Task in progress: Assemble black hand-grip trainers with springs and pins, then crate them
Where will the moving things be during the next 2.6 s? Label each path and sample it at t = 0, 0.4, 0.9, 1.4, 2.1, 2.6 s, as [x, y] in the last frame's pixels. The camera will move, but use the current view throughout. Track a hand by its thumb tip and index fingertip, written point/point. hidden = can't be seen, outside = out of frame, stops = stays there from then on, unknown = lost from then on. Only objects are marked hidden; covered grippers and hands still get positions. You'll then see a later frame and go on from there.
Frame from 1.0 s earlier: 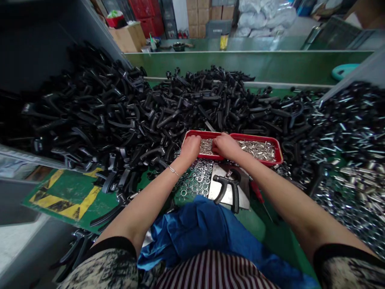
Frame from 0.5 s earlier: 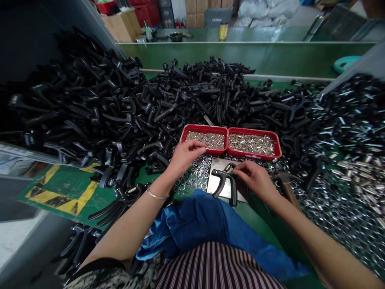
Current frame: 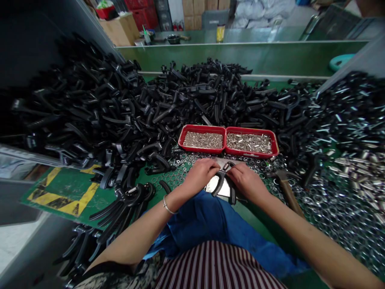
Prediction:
wooden-handled claw hammer: [292, 201] [292, 201] [296, 204] [293, 201] [259, 187] [271, 199]
left hand: [219, 169]/[220, 170] [228, 174]/[225, 173] [226, 176]/[225, 175] [211, 146]/[213, 146] [218, 147]/[218, 146] [227, 160]/[229, 161]
right hand: [230, 174]/[230, 175] [234, 180]/[228, 176] [289, 203]/[290, 195] [281, 198]/[280, 204] [252, 190]/[248, 186] [259, 191]/[256, 199]

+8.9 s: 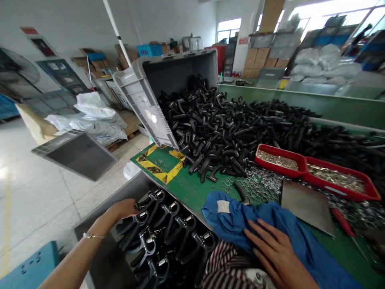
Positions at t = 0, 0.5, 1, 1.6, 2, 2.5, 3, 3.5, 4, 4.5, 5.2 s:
black grip handle with T-shaped head: hidden hidden [247, 171] [262, 174] [270, 176] [325, 193] [313, 195] [305, 187] [324, 207] [311, 187] [327, 196]
silver coil spring: hidden hidden hidden hidden hidden hidden [338, 202] [349, 194] [336, 198] [309, 168] [324, 186]
left hand: [142, 209]/[138, 210] [204, 161]/[202, 156] [256, 174]/[256, 173] [261, 178]/[258, 181] [274, 178]/[273, 175] [352, 199]/[338, 199] [337, 202]/[327, 202] [310, 193]/[309, 182] [329, 212]/[323, 199] [320, 174]/[315, 179] [335, 190]/[331, 193]
right hand: [256, 252]/[243, 232] [253, 221]/[246, 205] [281, 232]/[270, 216] outside outside outside/[381, 214] [347, 201]/[338, 202] [350, 195]/[344, 194] [334, 198]/[327, 197] [353, 222]/[347, 224] [338, 198]/[328, 200]

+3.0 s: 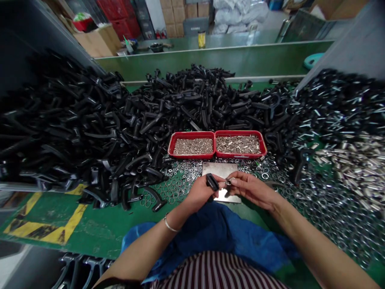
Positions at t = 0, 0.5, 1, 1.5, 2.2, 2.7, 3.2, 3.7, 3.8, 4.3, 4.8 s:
black grip handle with T-shaped head: [212, 183] [210, 173] [224, 190] [202, 182] [217, 183] [222, 198] [213, 186] [225, 194] [222, 190] [207, 188] [219, 191]
silver coil spring: [228, 184] [235, 172] [229, 178] [199, 159] [212, 174] [222, 193] [203, 163] [220, 169] [216, 166] [198, 166] [211, 167]
black-knobbed adjustment screw: hidden hidden hidden hidden hidden hidden hidden hidden [335, 167] [314, 170] [262, 165]
left hand: [227, 185]/[225, 183] [213, 178]/[212, 166] [225, 195]/[222, 181] [204, 165]/[206, 168] [220, 177]/[220, 179] [227, 194]/[228, 194] [216, 165]/[214, 170] [234, 172]/[232, 178] [228, 169]/[227, 174] [209, 169]/[208, 174] [222, 169]/[221, 175]
right hand: [232, 181]/[230, 181] [232, 175]/[233, 171] [224, 182]/[224, 179] [245, 191]/[244, 192] [225, 182]/[221, 185] [225, 187]/[222, 204] [318, 167]/[312, 166] [318, 171]/[321, 174] [327, 170]/[324, 170] [319, 174]/[313, 171] [268, 173]/[262, 167]

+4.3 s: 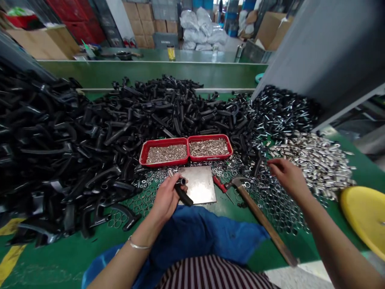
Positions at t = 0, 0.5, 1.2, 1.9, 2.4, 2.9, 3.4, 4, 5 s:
wooden-handled claw hammer: [261, 217] [261, 217] [261, 217] [261, 217] [261, 217] [261, 217] [257, 211] [242, 203] [229, 190]
black grip handle with T-shaped head: [183, 193] [194, 194] [193, 194] [192, 193] [193, 195] [190, 189] [188, 185] [191, 183] [194, 185]
silver coil spring: [171, 173] [185, 171] [186, 172] [186, 177] [185, 181] [194, 180] [201, 178] [201, 179] hidden
black-knobbed adjustment screw: [266, 162] [228, 163] [199, 183] [195, 188] [197, 189] hidden hidden hidden hidden
left hand: [181, 173]/[181, 179] [192, 172]/[193, 178] [193, 173]/[195, 176] [191, 178]/[193, 179] [190, 184]/[193, 185] [205, 177]/[201, 174] [199, 148]/[200, 150] [191, 173]/[190, 175] [200, 192]/[190, 167]
right hand: [270, 165]/[266, 163] [232, 170]/[228, 165] [204, 190]/[201, 184] [195, 189]/[196, 200] [193, 196]/[196, 201] [217, 200]/[214, 201] [249, 208]/[249, 202] [234, 197]/[231, 191] [221, 187]/[214, 172]

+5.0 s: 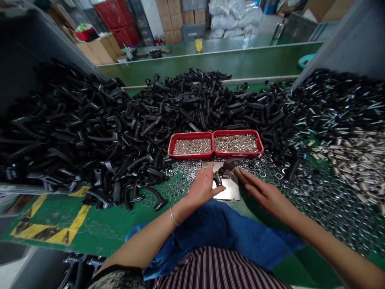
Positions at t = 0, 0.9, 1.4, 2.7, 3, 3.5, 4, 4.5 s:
wooden-handled claw hammer: [256, 190] [270, 190] stops
black grip handle with T-shaped head: [217, 180] [219, 187] [219, 188] [269, 251] [258, 244] [226, 211] [232, 207] [232, 217]
black grip handle with hooked end: [294, 168] [294, 168] [294, 168] [316, 154] [275, 161] [207, 199] [214, 195] [217, 197]
silver coil spring: hidden [229, 181] [229, 181] [269, 219] [263, 213] [224, 183] [229, 180] [229, 184]
left hand: [224, 188]/[215, 162] [224, 197]/[219, 175] [225, 198]/[218, 176] [309, 165]/[313, 154] [277, 176]/[277, 158] [214, 186]/[215, 188] [219, 183]/[220, 189] [224, 188]/[222, 193]
right hand: [248, 186]/[240, 170] [228, 182]/[227, 181] [227, 184]/[226, 180] [277, 222]/[261, 224] [271, 214]/[255, 220] [223, 185]/[225, 191] [228, 180]/[232, 187] [224, 188]/[231, 196]

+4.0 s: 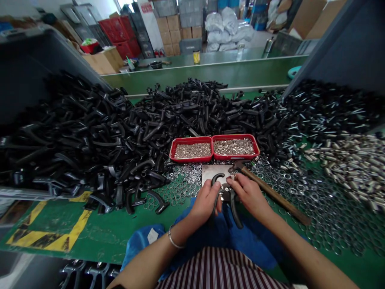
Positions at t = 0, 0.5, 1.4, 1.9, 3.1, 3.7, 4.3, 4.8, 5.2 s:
wooden-handled claw hammer: [269, 191] [269, 191] [269, 191] [269, 191] [269, 191] [269, 191] [268, 186] [269, 188] [266, 199]
black grip handle with T-shaped head: [233, 206] [233, 215] [233, 215] [221, 198] [220, 196] [219, 198] [220, 199] [227, 194] [227, 195]
black grip handle with hooked end: [215, 194] [218, 196] [223, 196] [212, 187] [211, 186] [211, 186] [217, 183] [216, 181] [216, 187]
silver coil spring: [229, 181] [229, 184] [225, 185] [222, 185] [223, 182] [223, 181] [224, 183] hidden hidden
left hand: [220, 183]/[221, 189] [224, 187]/[223, 193] [237, 209]/[226, 185] [222, 181]/[212, 172] [222, 146]/[221, 149] [216, 171]/[216, 172] [220, 183]/[218, 185] [231, 202]/[225, 190] [223, 197]/[213, 177]
right hand: [228, 180]/[232, 187] [225, 188]/[231, 195] [228, 190]/[230, 196] [241, 154]/[240, 155] [236, 171]/[233, 171] [228, 174]/[229, 177] [245, 177]/[252, 177] [247, 182]/[249, 183] [241, 194]/[240, 195]

